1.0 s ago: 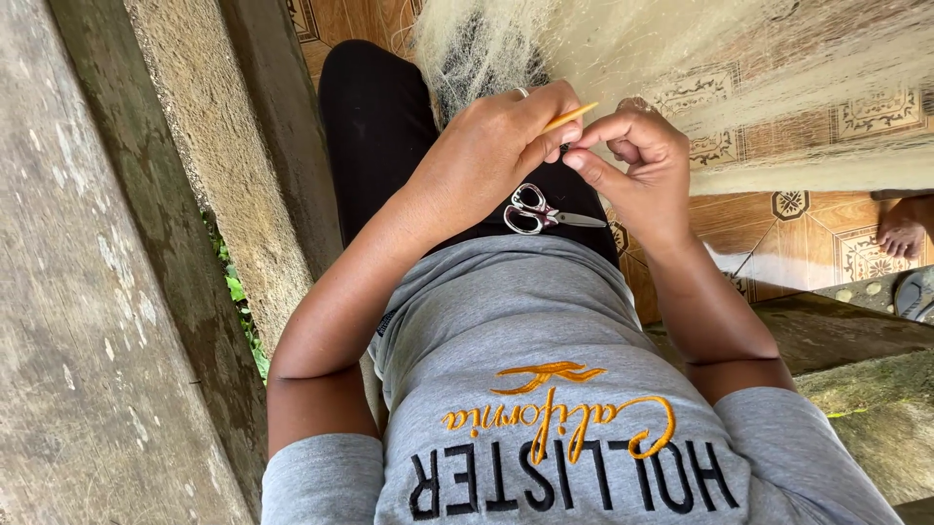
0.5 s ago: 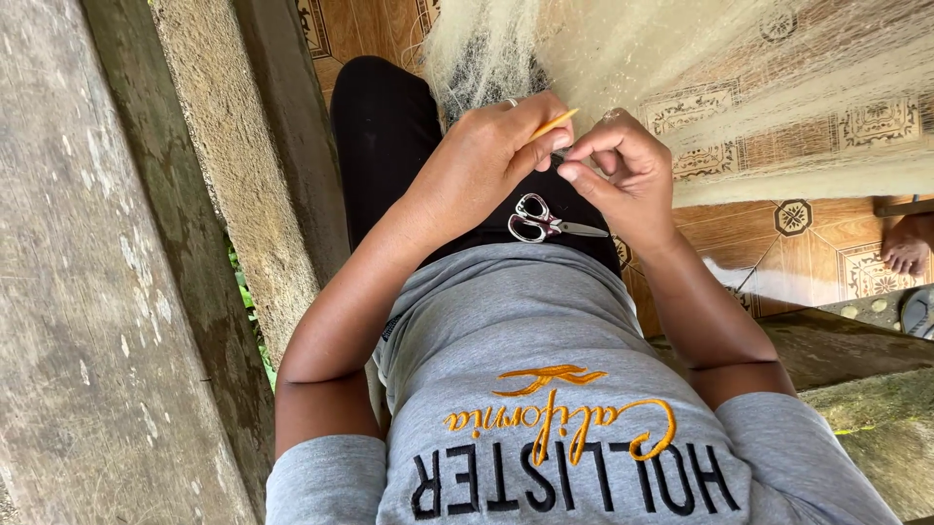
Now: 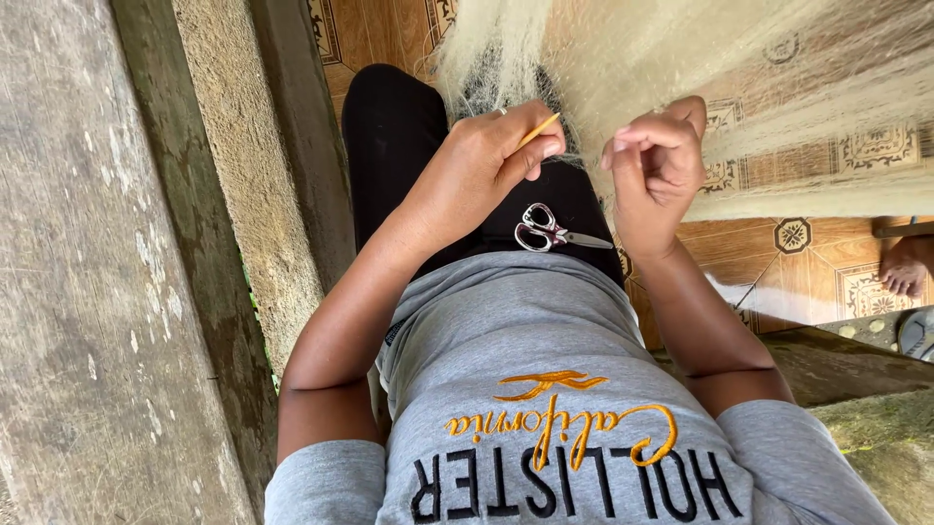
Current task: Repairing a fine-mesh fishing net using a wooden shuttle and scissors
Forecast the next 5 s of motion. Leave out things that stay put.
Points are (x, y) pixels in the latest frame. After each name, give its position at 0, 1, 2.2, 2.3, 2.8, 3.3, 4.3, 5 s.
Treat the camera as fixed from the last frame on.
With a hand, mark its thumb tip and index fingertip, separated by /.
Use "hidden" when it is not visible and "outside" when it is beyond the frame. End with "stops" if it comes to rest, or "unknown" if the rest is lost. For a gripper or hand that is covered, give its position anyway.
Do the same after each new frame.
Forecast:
yellow wooden netting shuttle: (527, 139) (531, 127) (554, 150) (554, 153) (541, 115) (550, 117) (541, 124) (535, 134)
fine-mesh white fishing net: (642, 85) (646, 73) (670, 80) (669, 78) (649, 78) (646, 83) (674, 81) (661, 82)
left hand: (555, 142)/(552, 152) (563, 133)/(563, 137) (588, 155)/(591, 157) (588, 150)/(591, 153) (599, 120)/(585, 114) (598, 124)/(596, 118) (594, 123)/(591, 117) (588, 130)/(591, 123)
right hand: (623, 129)/(624, 136) (585, 159)/(567, 148) (568, 177)/(571, 161) (568, 174)/(572, 159) (594, 149)/(598, 137) (592, 154)/(591, 149) (597, 146)/(598, 136) (589, 153)/(597, 147)

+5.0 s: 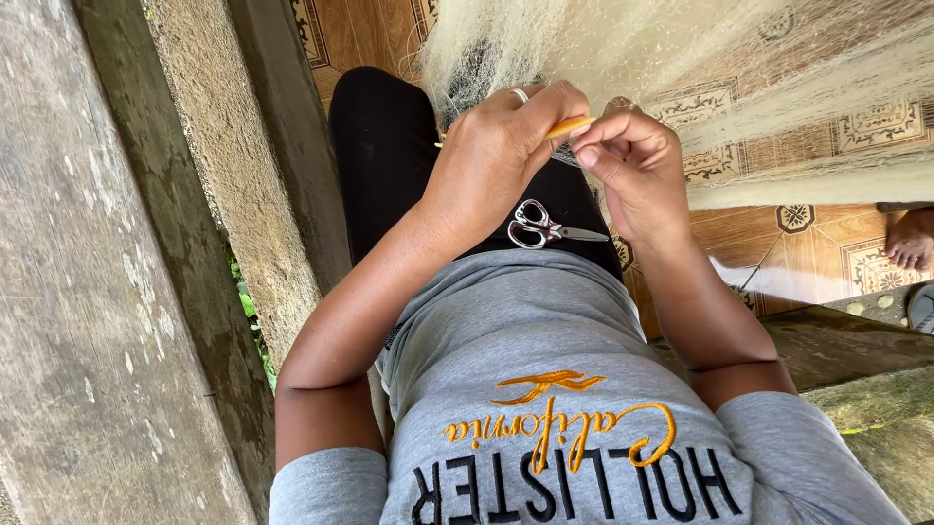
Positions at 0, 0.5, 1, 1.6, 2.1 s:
yellow wooden netting shuttle: (518, 134) (523, 140) (517, 152) (502, 176) (502, 189)
left hand: (572, 127)/(574, 119) (574, 141)/(567, 133) (565, 151)/(565, 144) (552, 164)/(558, 161) (548, 172)/(556, 171)
right hand: (577, 149)/(584, 142) (577, 152)/(587, 143) (568, 163)/(576, 149) (556, 175)/(570, 161) (553, 175)/(569, 165)

